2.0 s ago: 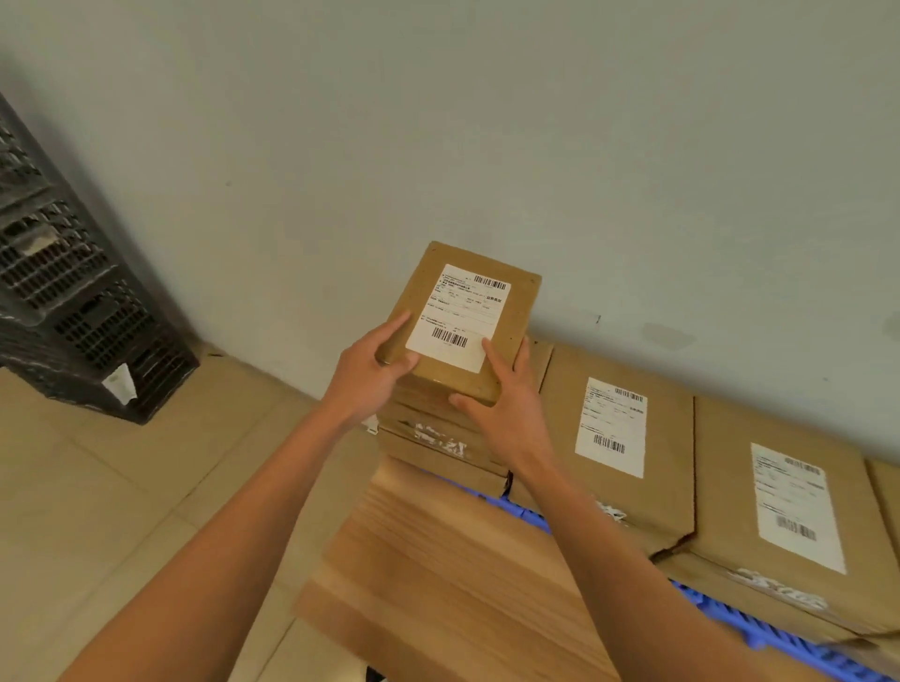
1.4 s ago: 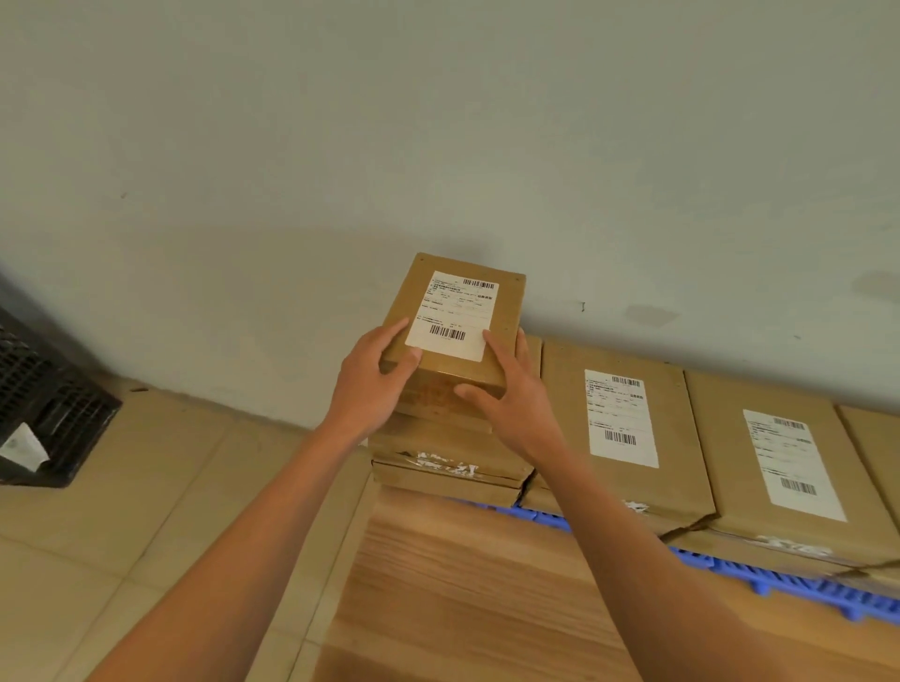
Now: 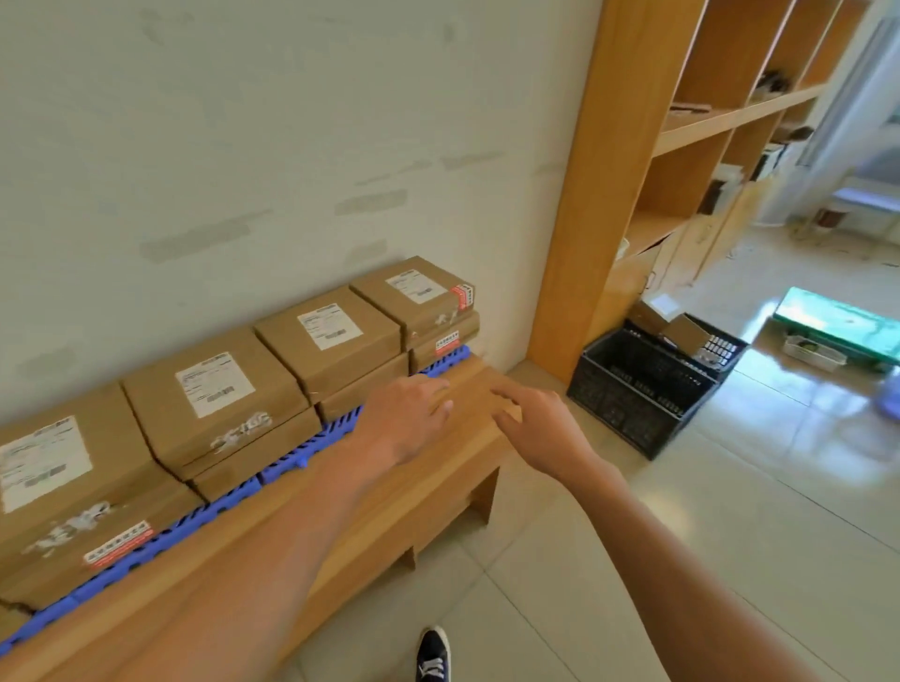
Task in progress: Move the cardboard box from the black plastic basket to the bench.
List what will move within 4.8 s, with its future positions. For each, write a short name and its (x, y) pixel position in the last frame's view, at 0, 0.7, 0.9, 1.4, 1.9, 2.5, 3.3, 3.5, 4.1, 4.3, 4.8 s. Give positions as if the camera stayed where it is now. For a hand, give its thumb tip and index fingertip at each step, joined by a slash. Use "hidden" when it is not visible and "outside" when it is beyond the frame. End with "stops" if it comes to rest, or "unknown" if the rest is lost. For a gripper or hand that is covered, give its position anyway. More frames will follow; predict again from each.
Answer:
cardboard box with red print: (685, 333) (685, 333) (685, 333) (685, 333) (685, 333) (685, 333) (694, 335) (692, 340) (721, 324) (726, 306) (711, 256)
left hand: (451, 396)/(450, 378) (677, 316)/(676, 306) (752, 316)/(751, 308) (836, 290)/(830, 283) (774, 258)/(767, 258) (744, 259)/(737, 261) (700, 307)/(689, 307) (698, 313)/(688, 312) (726, 302)/(724, 300) (734, 287)/(730, 285) (726, 217)/(701, 207)
right hand: (494, 409)/(491, 383) (713, 334)/(714, 325) (793, 333)/(795, 324) (880, 303)/(875, 297) (811, 268)/(808, 268) (773, 268)/(768, 271) (717, 325)/(721, 334) (711, 333)/(711, 341) (745, 312)/(750, 318) (756, 294)/(758, 296) (759, 232)/(749, 224)

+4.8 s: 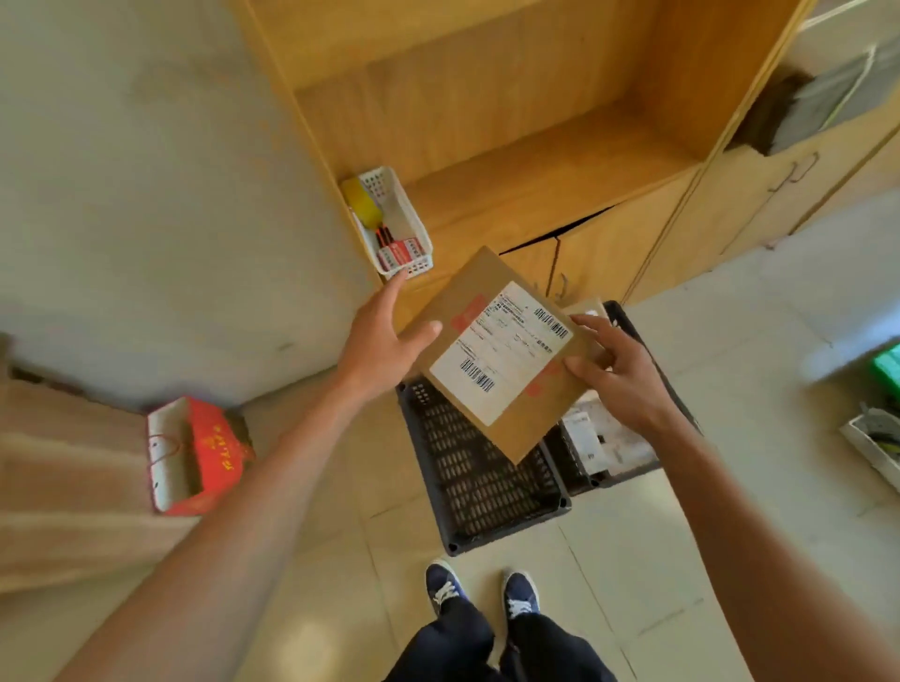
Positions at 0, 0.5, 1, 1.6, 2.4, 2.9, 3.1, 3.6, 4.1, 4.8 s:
cardboard box with red print: (499, 353) (233, 431) outside outside outside outside outside outside outside outside
left hand: (441, 319)/(406, 263) (121, 493)/(110, 467) outside outside outside outside outside outside outside outside
right hand: (574, 358)/(572, 320) (268, 386)/(260, 323) outside outside outside outside outside outside outside outside

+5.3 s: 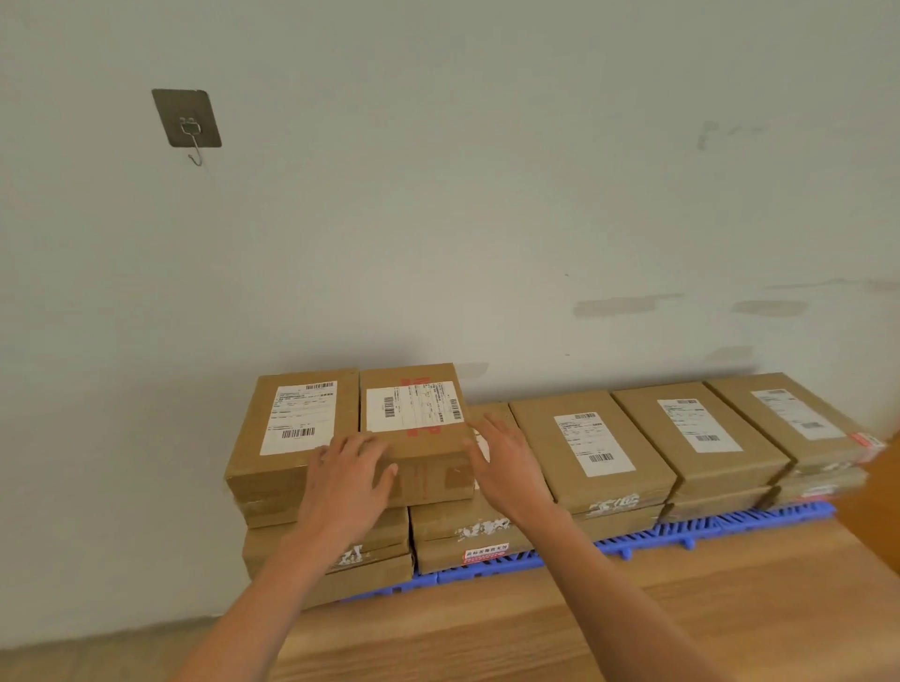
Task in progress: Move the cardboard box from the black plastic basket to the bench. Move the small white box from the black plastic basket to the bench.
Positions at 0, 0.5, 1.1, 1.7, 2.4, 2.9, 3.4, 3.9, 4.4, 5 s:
left hand: (395, 462)/(390, 434) (732, 516)/(718, 480) outside outside outside outside outside outside outside outside
right hand: (468, 438)/(469, 416) (837, 543)/(814, 508) outside outside outside outside outside outside outside outside

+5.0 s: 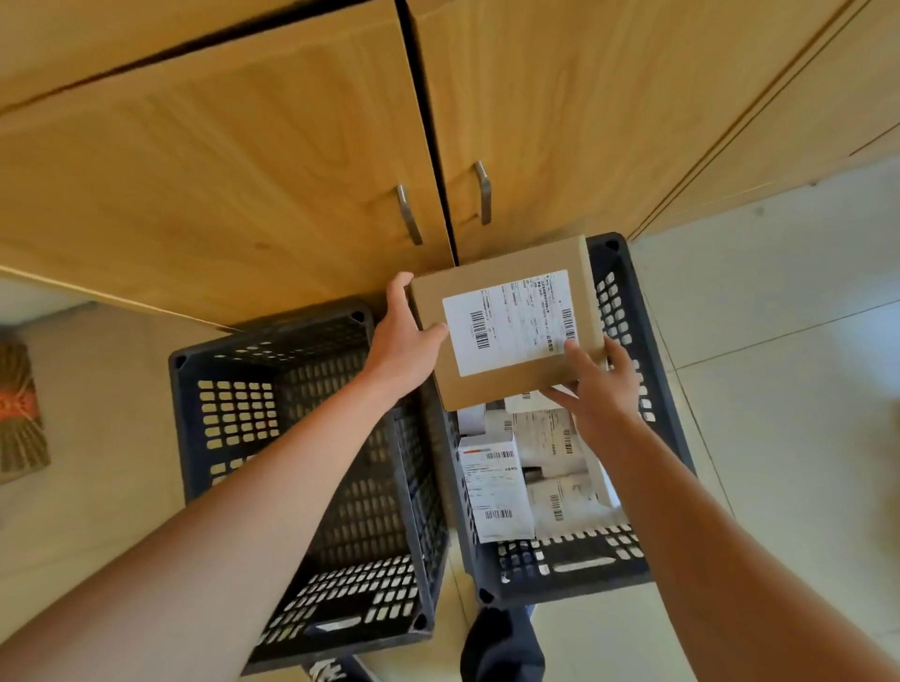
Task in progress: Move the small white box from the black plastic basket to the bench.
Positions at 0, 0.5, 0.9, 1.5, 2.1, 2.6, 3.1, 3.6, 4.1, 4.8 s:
plain cardboard box with white label: (509, 322) (435, 449) outside hidden hidden hidden hidden hidden hidden hidden
left hand: (435, 322)/(411, 274) (312, 542)/(292, 446) unknown
right hand: (566, 347)/(595, 339) (559, 444)/(578, 402) unknown

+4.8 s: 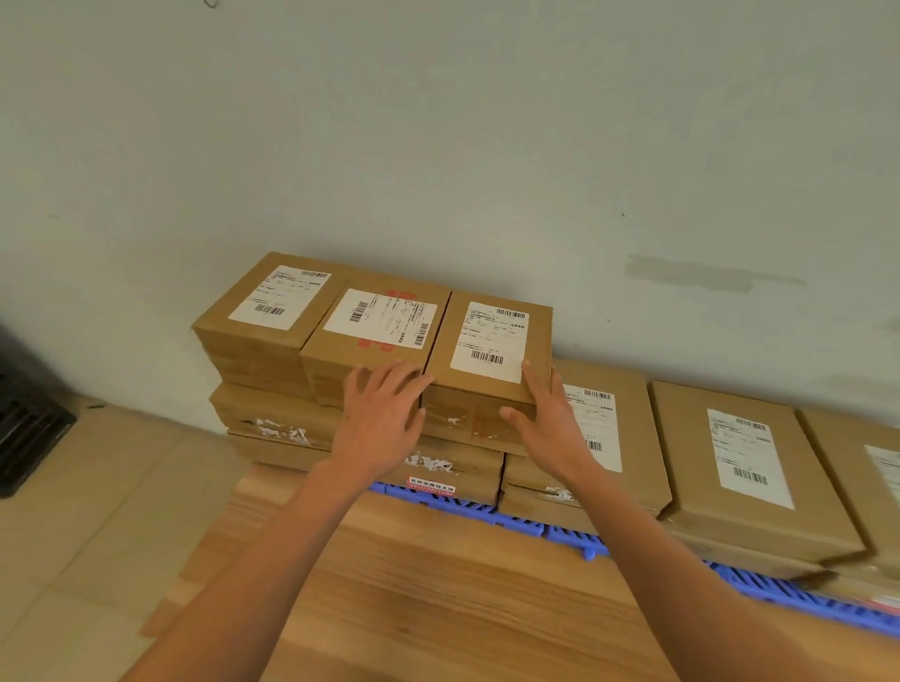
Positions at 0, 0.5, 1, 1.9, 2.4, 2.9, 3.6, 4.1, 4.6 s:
left hand: (420, 412)/(427, 379) (490, 413)/(492, 380) outside outside unknown
right hand: (503, 408)/(527, 359) (572, 424)/(575, 388) outside unknown

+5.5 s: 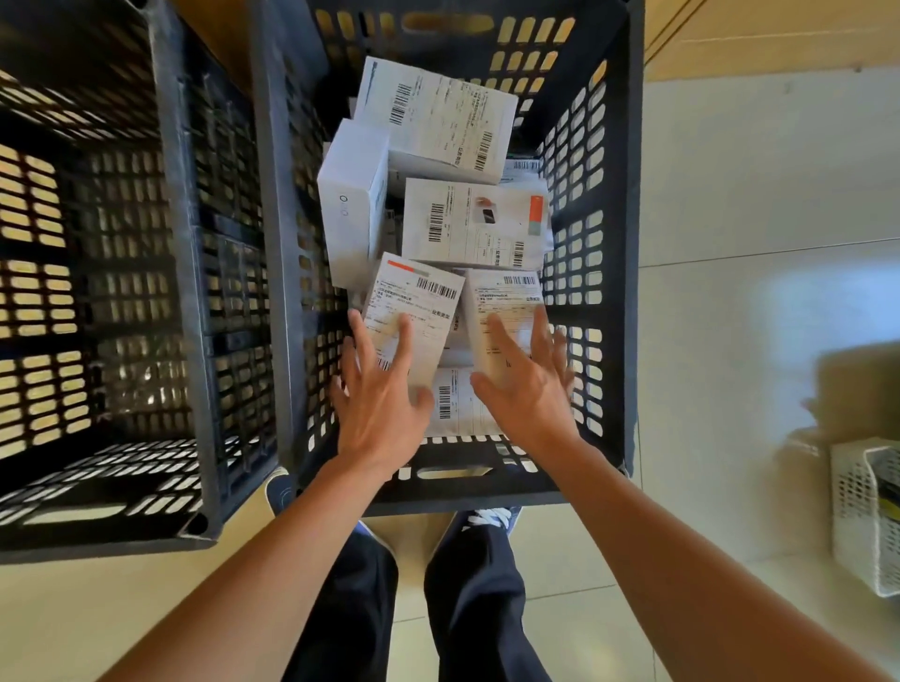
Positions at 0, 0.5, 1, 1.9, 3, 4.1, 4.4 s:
small white box with orange stripe: (409, 321) (407, 322) (391, 324) (375, 312) hidden hidden hidden
left hand: (432, 386)/(403, 312) (436, 391)/(399, 308) (422, 390)/(387, 308) (424, 373)/(364, 288) unknown
right hand: (476, 373)/(496, 311) (474, 378)/(499, 316) (471, 312)/(490, 271) (455, 267)/(489, 188) unknown

